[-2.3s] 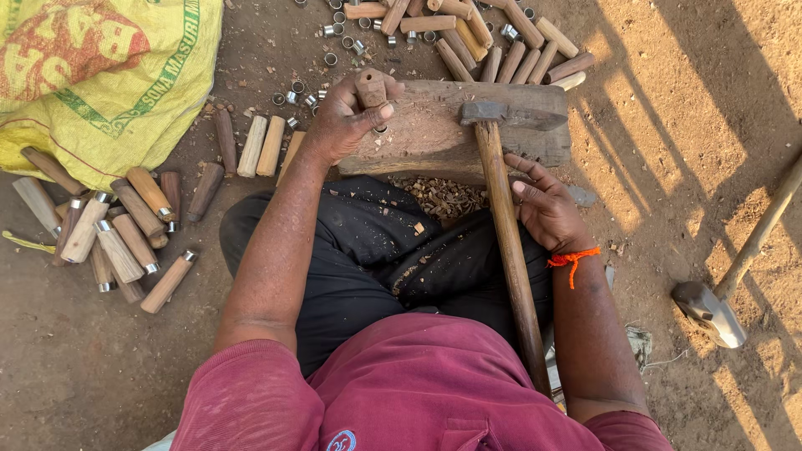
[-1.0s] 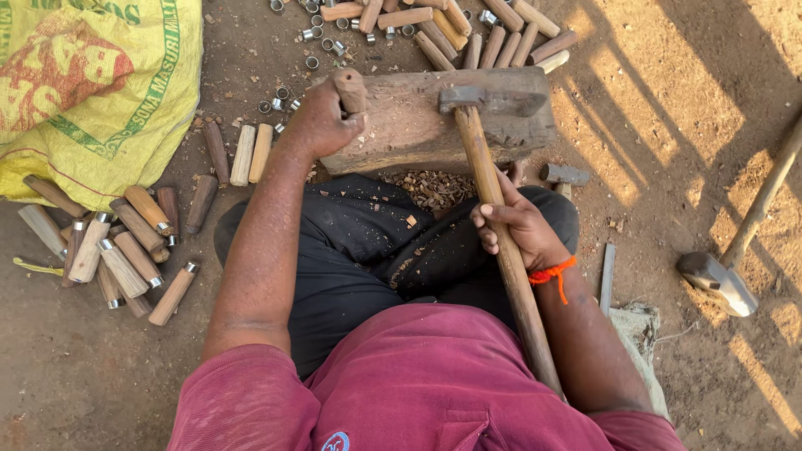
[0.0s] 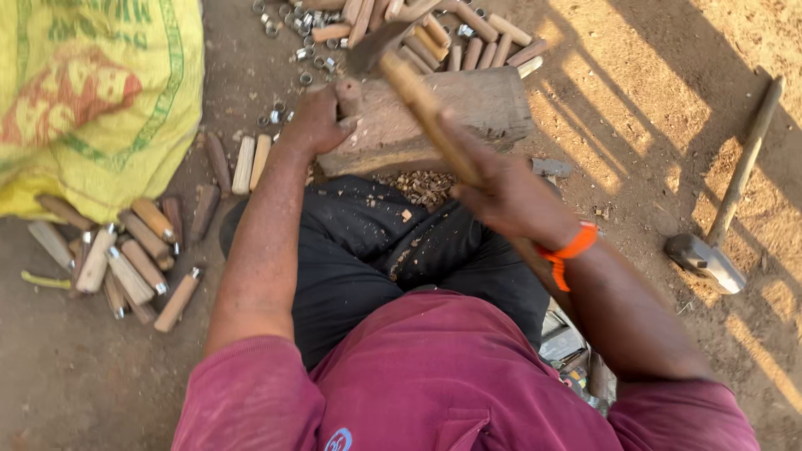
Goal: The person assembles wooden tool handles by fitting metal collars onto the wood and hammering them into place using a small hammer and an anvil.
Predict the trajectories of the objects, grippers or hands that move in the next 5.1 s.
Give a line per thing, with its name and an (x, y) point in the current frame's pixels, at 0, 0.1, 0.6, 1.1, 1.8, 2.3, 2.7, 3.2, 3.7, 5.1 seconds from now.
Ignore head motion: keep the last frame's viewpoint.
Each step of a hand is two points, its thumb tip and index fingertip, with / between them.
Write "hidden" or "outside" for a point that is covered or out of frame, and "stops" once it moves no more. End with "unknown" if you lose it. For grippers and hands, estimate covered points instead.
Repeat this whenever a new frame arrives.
wooden tool handle: (347, 99) (350, 103) (351, 104) (357, 101) (361, 106) (361, 103) (357, 107) (328, 89) (327, 95) (376, 125)
long-handled hammer with a flat blade end: (454, 148) (481, 121) (417, 127) (732, 178) (725, 194) (454, 137) (610, 95) (474, 193) (467, 192) (547, 117)
metal collar: hidden hidden hidden hidden hidden hidden hidden (357, 121) (336, 105) (375, 114)
left hand: (355, 124)/(346, 93) (358, 126)/(348, 97) (363, 125)/(351, 99) (368, 129)/(354, 98) (369, 133)/(354, 103) (368, 128)/(354, 109) (365, 132)/(355, 102) (354, 96)/(341, 94) (301, 77)/(328, 86) (400, 136)/(389, 126)
right hand: (452, 194)/(446, 109) (489, 181)/(500, 104) (435, 155)/(417, 75) (561, 111)/(560, 43) (619, 127)/(626, 64) (455, 190)/(445, 100) (523, 104)/outside (468, 211)/(470, 149) (462, 223)/(474, 162) (525, 175)/(555, 72)

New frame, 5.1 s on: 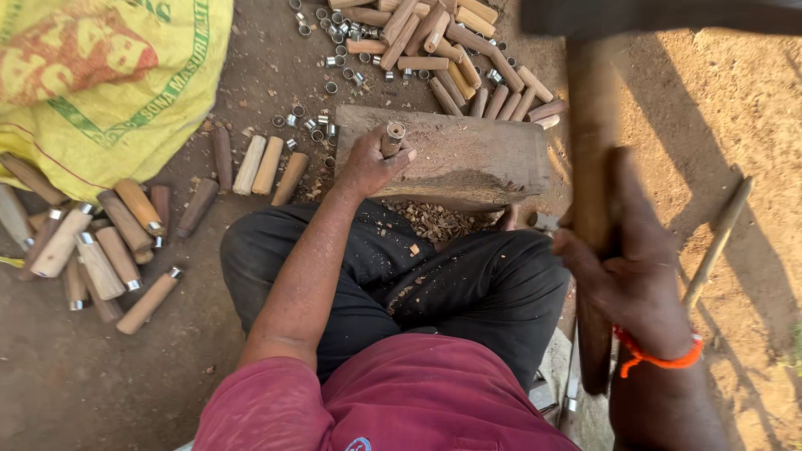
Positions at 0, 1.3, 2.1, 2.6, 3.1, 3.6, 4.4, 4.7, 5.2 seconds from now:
wooden tool handle: (392, 140) (401, 142) (397, 142) (402, 188) (405, 192) (404, 188) (401, 192) (405, 198) (404, 199)
long-handled hammer with a flat blade end: (593, 188) (497, 207) (486, 206) (509, 202) (488, 209) (480, 205) (475, 217) (452, 235) (452, 229)
metal collar: (395, 129) (405, 134) (401, 131) (397, 158) (399, 162) (396, 158) (395, 162) stops
left hand: (415, 157)/(405, 144) (416, 158)/(405, 143) (413, 155)/(399, 144) (419, 176)/(419, 181) (420, 183)/(419, 188) (419, 182)/(416, 183) (419, 184)/(417, 185) stops
right hand: (560, 236)/(619, 154) (494, 243)/(499, 173) (491, 244)/(491, 176) (494, 243)/(525, 174) (481, 248)/(500, 185) (470, 244)/(486, 182) (469, 254)/(481, 194) (447, 262)/(450, 199) (449, 262)/(454, 199)

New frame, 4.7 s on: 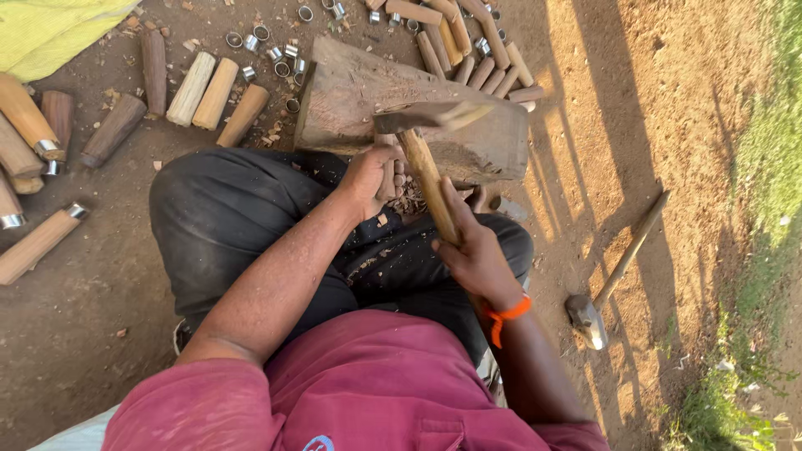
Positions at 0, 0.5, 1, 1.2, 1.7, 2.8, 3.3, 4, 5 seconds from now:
long-handled hammer with a flat blade end: (445, 219) (446, 213) (474, 191) (454, 202) (454, 203) (461, 207) (479, 202) (475, 203) (453, 208)
metal collar: (383, 123) (384, 127) (384, 126) (381, 128) (383, 128) (390, 129) (392, 128) (397, 132) (384, 136)
right hand: (435, 247)/(449, 181) (437, 248)/(452, 181) (465, 232)/(484, 159) (442, 223)/(449, 154) (452, 240)/(459, 167) (455, 233)/(460, 164) (471, 241)/(491, 177) (468, 244)/(487, 179) (450, 238)/(457, 171)

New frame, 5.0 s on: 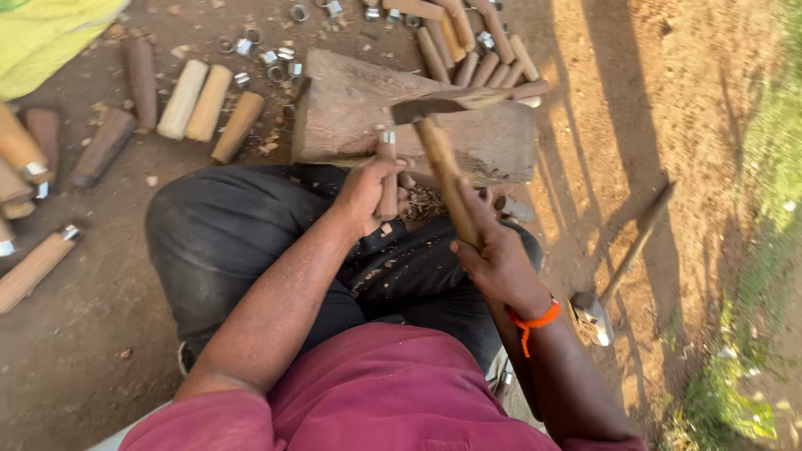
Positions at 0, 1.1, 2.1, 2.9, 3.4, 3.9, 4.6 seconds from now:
wooden tool handle: (387, 175) (398, 113) (388, 96) (366, 106) (364, 87) (370, 94) (319, 84)
long-handled hammer with a flat blade end: (460, 215) (494, 231) (500, 188) (495, 223) (488, 216) (498, 193) (450, 171)
metal collar: (387, 137) (397, 115) hidden hidden (376, 128) (379, 133) (340, 116)
left hand: (403, 162)/(414, 164) (419, 134)/(406, 125) (411, 125)/(406, 84) (368, 131)/(368, 97) (363, 19)/(370, 29) (370, 36)/(373, 32) outside/(295, 21)
right hand: (456, 246)/(464, 178) (484, 262)/(498, 201) (508, 229)/(507, 162) (490, 255)/(511, 188) (465, 243)/(480, 174) (467, 216)/(505, 142) (435, 200)/(454, 117)

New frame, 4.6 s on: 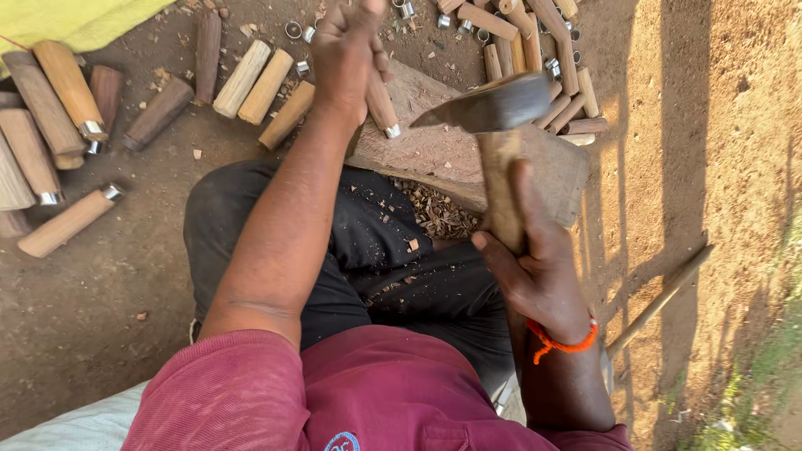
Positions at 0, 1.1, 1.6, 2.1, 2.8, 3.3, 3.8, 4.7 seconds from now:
wooden tool handle: (378, 95) (378, 97) (379, 98) (381, 100) (384, 100) (393, 100) (400, 99) (402, 85)
long-handled hammer with a flat blade end: (504, 213) (493, 203) (494, 201) (488, 198) (464, 196) (478, 201) (477, 196) (476, 194)
metal collar: (392, 130) (393, 133) (393, 133) (396, 134) (399, 134) (405, 131) (412, 131) (412, 125)
left hand: (374, 5)/(369, 29) outside/(368, 17) (384, 2)/(371, 18) (390, 10)/(375, 19) outside/(377, 10) (381, 4)/(375, 3) (394, 27)/(403, 18) (408, 38)/(406, 22)
right hand: (479, 237)/(522, 162) (468, 230)/(508, 156) (467, 232)/(511, 159) (457, 224)/(482, 150) (447, 218)/(470, 144) (459, 227)/(490, 153) (461, 218)/(486, 140) (461, 212)/(485, 132)

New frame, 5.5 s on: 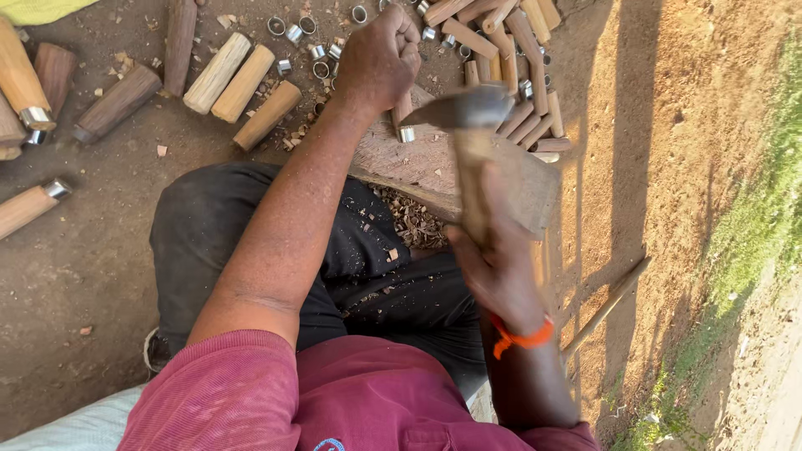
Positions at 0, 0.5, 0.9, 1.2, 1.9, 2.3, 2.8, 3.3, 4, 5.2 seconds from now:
wooden tool handle: (401, 103) (401, 99) (414, 123) (493, 310) (494, 290) (494, 302) (482, 308) (449, 252) (434, 194) (433, 193)
long-handled hammer with a flat blade end: (479, 210) (472, 204) (508, 268) (534, 272) (534, 272) (534, 272) (534, 272) (534, 272) (529, 285) (522, 264)
metal collar: (407, 134) (406, 131) (412, 159) (445, 208) (520, 315) (527, 317) (487, 313) (461, 237) (448, 168) (445, 166)
left hand: (403, 41)/(408, 41) (414, 48)/(409, 39) (446, 75)/(439, 61) (536, 301)/(532, 290) (500, 293)/(511, 277) (459, 299)/(489, 282) (460, 315)/(481, 286) (443, 281)/(450, 252) (446, 224)/(421, 203) (445, 225)/(420, 208)
right hand: (448, 230)/(485, 163) (451, 222)/(482, 154) (501, 249)/(527, 212) (464, 350)/(439, 317) (477, 307)/(490, 274) (509, 332)/(531, 300) (484, 340)/(515, 305) (486, 250)/(531, 226) (510, 306)/(550, 236) (496, 278)/(537, 212)

